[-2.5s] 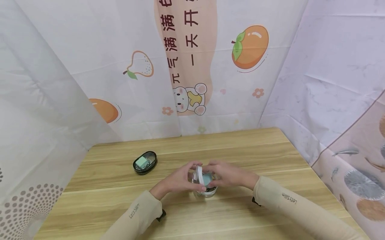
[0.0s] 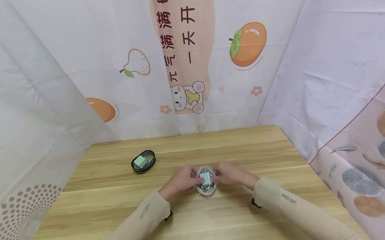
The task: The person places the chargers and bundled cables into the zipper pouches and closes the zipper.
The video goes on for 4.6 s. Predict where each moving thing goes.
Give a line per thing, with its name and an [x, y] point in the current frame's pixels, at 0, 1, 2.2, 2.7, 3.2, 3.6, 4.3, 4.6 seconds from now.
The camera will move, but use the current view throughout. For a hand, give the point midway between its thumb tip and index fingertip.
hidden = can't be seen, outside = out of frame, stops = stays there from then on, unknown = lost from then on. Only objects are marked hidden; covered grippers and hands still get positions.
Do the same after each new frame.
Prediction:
clear zipper pouch with white trim: [206, 181] [206, 182] [202, 179] [198, 165] [197, 165] [196, 167] [198, 168] [196, 172]
left hand: [200, 181] [200, 181] [201, 170] [192, 161] [192, 161] [197, 167] [200, 170] [198, 175]
right hand: [209, 181] [209, 182] [203, 170] [207, 169] [206, 178] [205, 180] [208, 177] [209, 178]

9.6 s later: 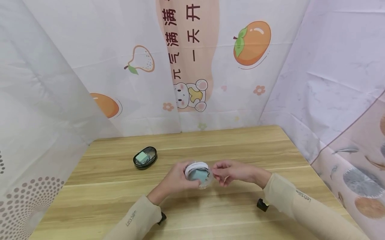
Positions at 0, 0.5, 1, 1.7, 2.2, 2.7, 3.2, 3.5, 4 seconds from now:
clear zipper pouch with white trim: [198, 174] [193, 160] [196, 162] [196, 166] [189, 159] [180, 151] stops
left hand: [200, 177] [193, 160] [195, 163] [195, 164] [188, 161] [178, 153] [177, 153] [176, 155] [176, 156]
right hand: [213, 177] [207, 165] [204, 165] [203, 165] [195, 157] [184, 145] [182, 146] [180, 150] [181, 150]

